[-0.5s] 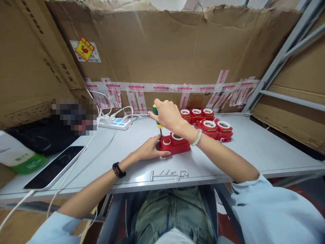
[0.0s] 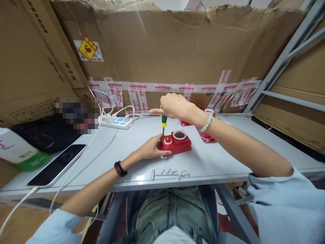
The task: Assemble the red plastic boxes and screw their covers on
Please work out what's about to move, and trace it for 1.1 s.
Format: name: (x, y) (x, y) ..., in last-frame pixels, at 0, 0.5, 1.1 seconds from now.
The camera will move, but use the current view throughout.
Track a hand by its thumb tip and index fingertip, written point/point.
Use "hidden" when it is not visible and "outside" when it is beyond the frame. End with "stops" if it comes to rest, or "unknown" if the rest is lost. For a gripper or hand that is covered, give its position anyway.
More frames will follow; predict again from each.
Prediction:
left hand: (172, 152)/(164, 144) (172, 153)/(165, 143) (171, 149)/(167, 137)
right hand: (153, 113)/(164, 111) (154, 112)/(162, 110) (158, 119)/(154, 114)

